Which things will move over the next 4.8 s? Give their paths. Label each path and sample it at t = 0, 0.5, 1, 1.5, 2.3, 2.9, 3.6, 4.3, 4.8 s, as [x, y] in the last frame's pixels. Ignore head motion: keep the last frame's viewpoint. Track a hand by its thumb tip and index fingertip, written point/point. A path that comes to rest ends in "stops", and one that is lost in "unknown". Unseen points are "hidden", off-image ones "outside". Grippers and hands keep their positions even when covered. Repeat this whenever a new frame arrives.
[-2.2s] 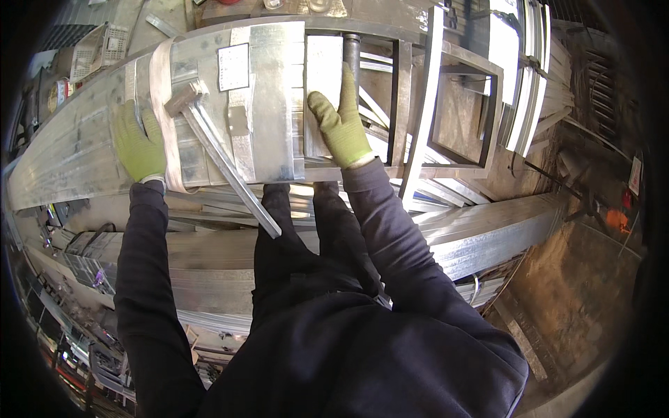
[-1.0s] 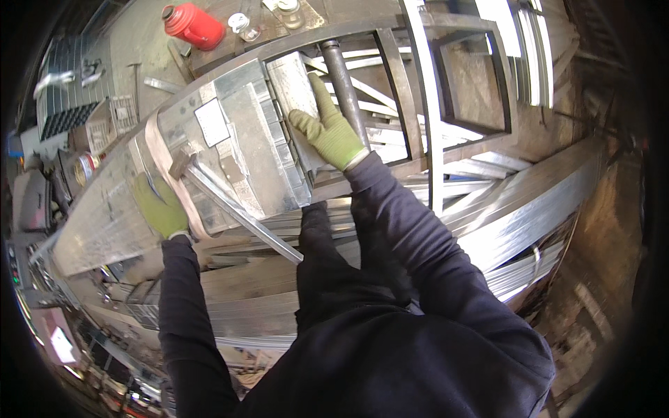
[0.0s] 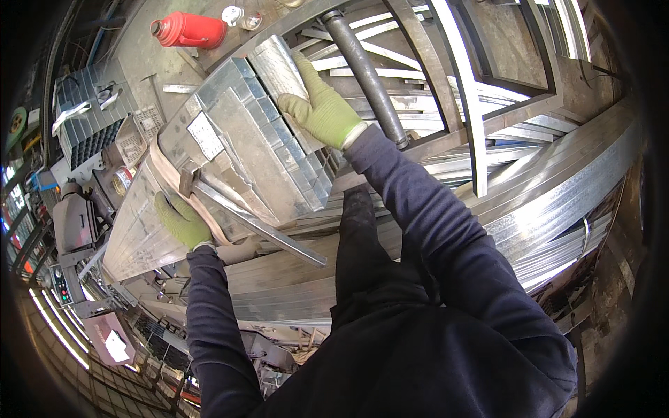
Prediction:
short shiny rectangular metal block: [286, 88] [286, 66] [285, 73] [290, 80] [321, 74] [311, 85] [310, 80] [327, 96] [328, 108]
left hand: [174, 197]/[160, 193] [175, 196]/[160, 192] [174, 197]/[160, 193] [173, 198]/[159, 195] [170, 203]/[159, 196] [169, 204]/[158, 197] stops
right hand: [289, 99]/[306, 57] [280, 75]/[304, 33] [282, 82]/[303, 37] [288, 85]/[307, 45] [308, 85]/[321, 56] [309, 90]/[319, 60] [307, 86]/[318, 54] [323, 100]/[334, 70] [324, 111]/[333, 81]

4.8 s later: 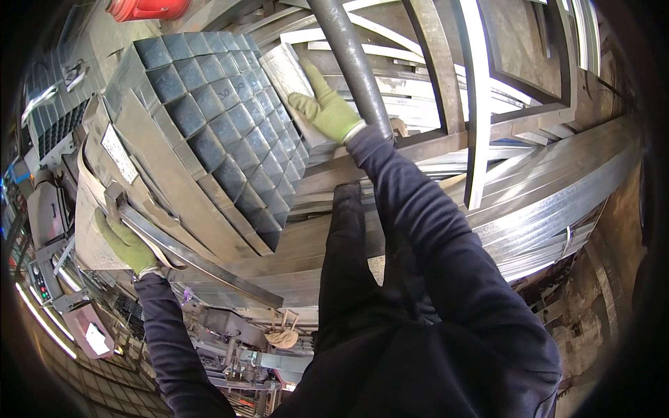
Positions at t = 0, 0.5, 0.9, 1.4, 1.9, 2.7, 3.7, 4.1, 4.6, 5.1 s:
short shiny rectangular metal block: [296, 92] [304, 108] [297, 123] [305, 126] [288, 129] [287, 117] [241, 61] [279, 53] [265, 57] hidden
left hand: [112, 220]/[99, 208] [110, 216]/[97, 207] [112, 206]/[99, 198] [116, 197]/[102, 191] [118, 197]/[103, 192] [120, 201]/[106, 195] [123, 205]/[109, 199] [125, 207]/[110, 201] [124, 209]/[111, 202] [119, 169]/[103, 168]
right hand: [290, 97]/[306, 57] [298, 120]/[314, 78] [293, 136]/[313, 84] [287, 145]/[319, 81] [280, 144]/[305, 81] [271, 136]/[303, 65] [230, 63]/outside [262, 56]/[301, 5] [263, 61]/[290, 16] [373, 65]/[375, 46]

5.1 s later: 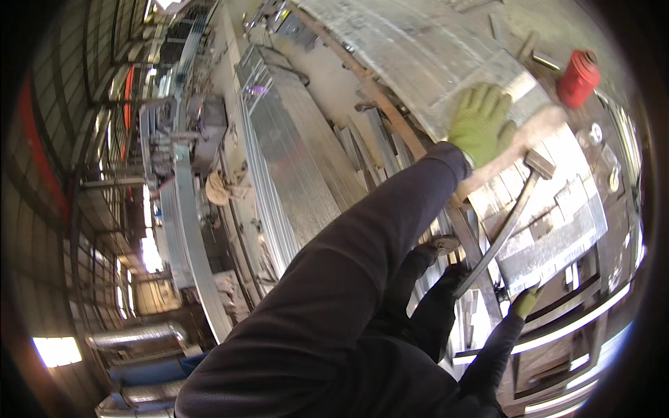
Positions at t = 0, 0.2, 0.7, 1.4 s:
left hand: [509, 128]/[503, 97] [513, 129]/[506, 98] [511, 130]/[503, 99] [464, 103]/[459, 76]
right hand: [532, 279]/[540, 274] [537, 285]/[545, 279] [534, 272]/[544, 268] [524, 248]/[534, 248]

